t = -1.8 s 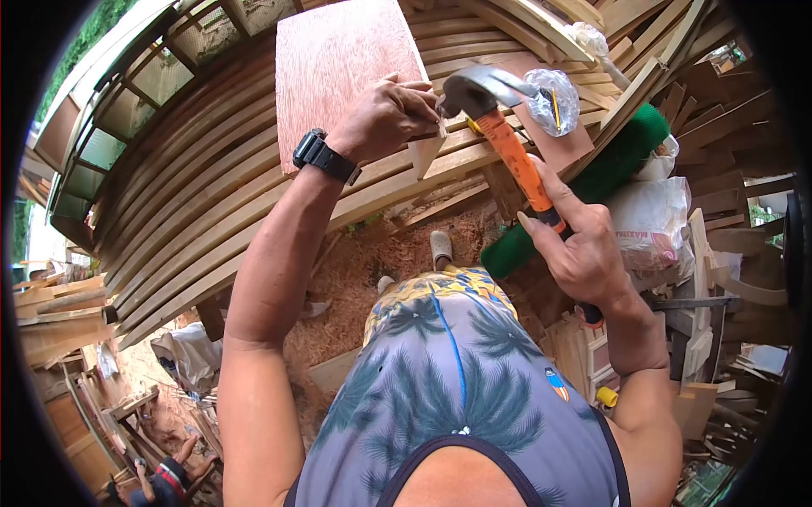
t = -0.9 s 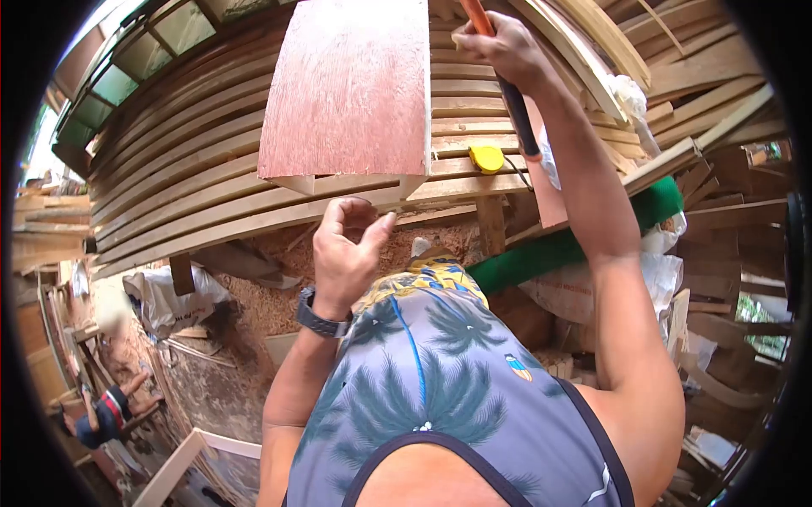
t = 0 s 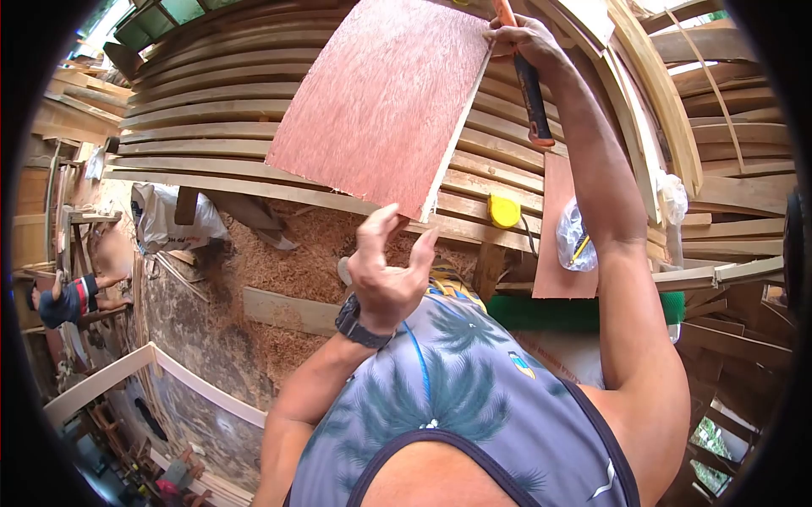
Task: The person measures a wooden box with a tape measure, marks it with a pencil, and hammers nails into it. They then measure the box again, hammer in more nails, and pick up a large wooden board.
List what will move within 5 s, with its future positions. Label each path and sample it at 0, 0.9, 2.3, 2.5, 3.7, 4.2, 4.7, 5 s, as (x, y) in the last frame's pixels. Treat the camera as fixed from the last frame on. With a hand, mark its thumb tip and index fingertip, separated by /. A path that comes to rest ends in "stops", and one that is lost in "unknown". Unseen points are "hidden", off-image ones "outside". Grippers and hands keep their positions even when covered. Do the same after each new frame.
orange and black claw hammer: (516, 44) (551, 65) (558, 220) (557, 227) (568, 215) (585, 164) (580, 182) (566, 188)
reddish plywood box: (384, 104) (406, 96) (426, 114) (416, 112) (405, 88) (420, 81) (420, 90) (413, 93)
left hand: (428, 231)/(397, 207) (357, 190)/(375, 194) (314, 134)/(327, 147) (299, 125)/(311, 139) (279, 103)/(296, 116) (311, 62)/(326, 72) (309, 77)/(322, 89) (309, 90)/(320, 102)
right hand: (487, 30)/(487, 29) (531, 58)/(529, 48) (556, 185)/(568, 183) (556, 185)/(567, 186) (570, 176)/(577, 169) (577, 126)/(578, 120) (565, 147)/(568, 136) (551, 155)/(555, 145)

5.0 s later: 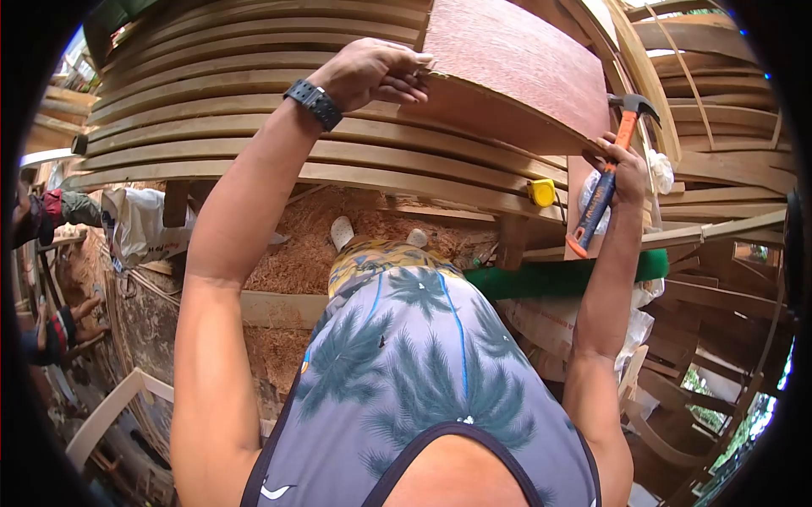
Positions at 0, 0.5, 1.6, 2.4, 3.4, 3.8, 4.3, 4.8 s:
left hand: (422, 56)/(426, 71) (415, 63)/(423, 76) (406, 64)/(418, 65) (394, 92)/(382, 99) (419, 64)/(417, 77) stops

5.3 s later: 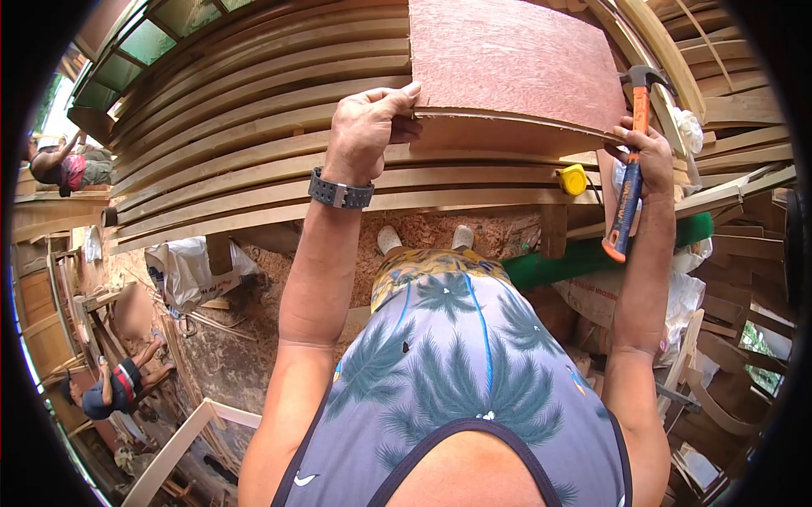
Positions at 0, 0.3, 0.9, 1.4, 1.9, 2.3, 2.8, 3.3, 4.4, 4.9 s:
orange and black claw hammer: (636, 157) (636, 157) (633, 157) (633, 157) (633, 158) (633, 158) (633, 157) (633, 158) (634, 157) (661, 159)
left hand: (413, 87)/(416, 100) (419, 85)/(416, 83) (418, 95)/(425, 87) (429, 106)/(428, 93) (429, 104)/(429, 96) (430, 99)/(428, 95) (394, 92)/(399, 91) (418, 91)/(421, 108) stops
right hand: (621, 128)/(619, 119) (622, 129)/(620, 119) (621, 128)/(619, 118) (621, 129)/(619, 118) (622, 129)/(619, 118) (621, 129)/(619, 119) (623, 131)/(619, 118) (624, 131)/(620, 118) (622, 130)/(619, 119) (644, 122)/(643, 107)

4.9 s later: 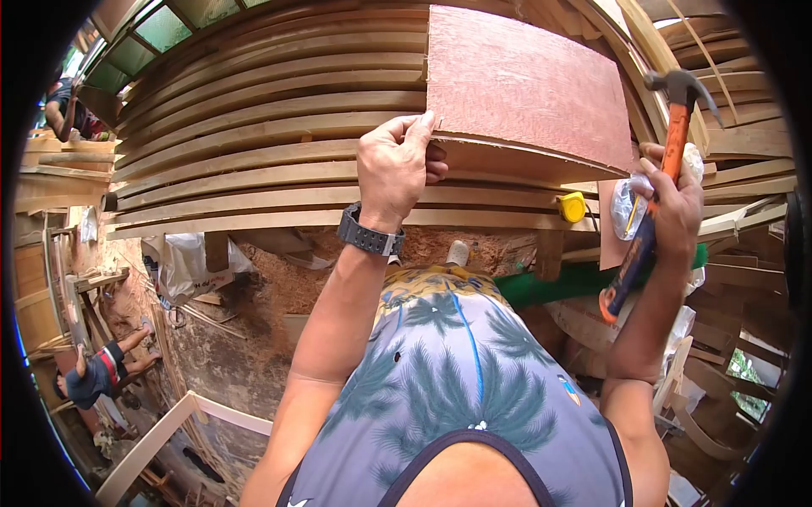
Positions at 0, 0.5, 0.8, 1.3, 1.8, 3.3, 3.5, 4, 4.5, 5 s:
orange and black claw hammer: (660, 196) (584, 193) (588, 187) (569, 194) (549, 202) (635, 251) (652, 275) (662, 265) (694, 253) (671, 229)
reddish plywood box: (525, 96) (523, 92) (522, 90) (521, 89) (522, 92) (526, 113) (549, 114) (558, 113) (579, 117) (598, 118)
left hand: (432, 116)/(437, 127) (431, 116)/(437, 125) (431, 115)/(438, 121) (428, 114)/(437, 120) (428, 118)/(436, 122) (416, 120)/(408, 115) (532, 174)/(531, 159) (600, 181)/(618, 168) (599, 174)/(618, 167) (611, 182)/(626, 167)
right hand: (647, 161)/(647, 145) (566, 185)/(552, 100) (570, 187)/(545, 108) (563, 189)/(551, 104) (550, 208)/(535, 136) (631, 239)/(661, 180) (651, 270)/(677, 224) (661, 263)/(672, 222) (691, 257)/(704, 210) (671, 220)/(679, 186)

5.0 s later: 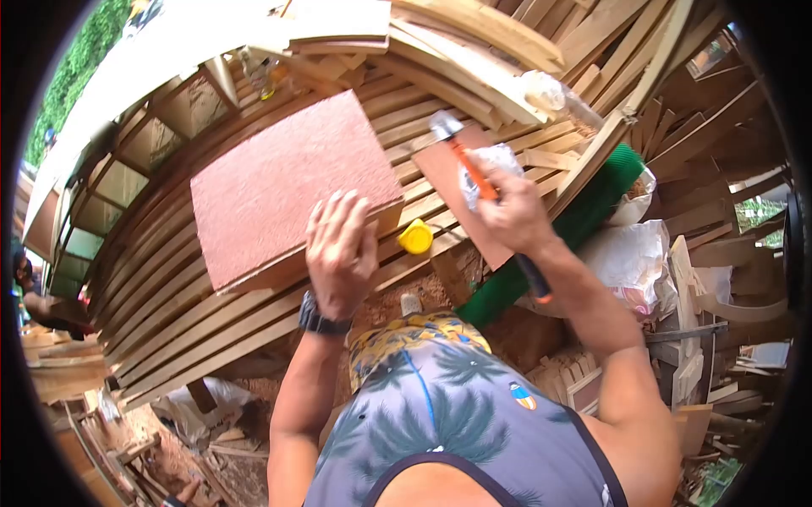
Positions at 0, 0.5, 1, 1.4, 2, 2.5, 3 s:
orange and black claw hammer: (495, 203) (421, 159) (413, 163) (381, 138) (381, 138) hidden hidden
reddish plywood box: (296, 193) (294, 191) (233, 215) (161, 262) (227, 230) (280, 186) (283, 183)
large pale plywood board: (171, 53) (171, 53) (171, 53) (171, 53) (171, 53) (101, 84) hidden
left hand: (365, 225)/(365, 202) (198, 234)/(211, 224) (174, 290)/(179, 277) (139, 334)/(140, 320) (89, 167)/(105, 163) (69, 150)/(74, 142) unknown
right hand: (486, 195)/(471, 152) (416, 156)/(405, 129) (385, 133)/(379, 114) (215, 135)/(224, 151) (290, 271)/(291, 245) (321, 251)/(321, 225) (320, 234)/(328, 206)

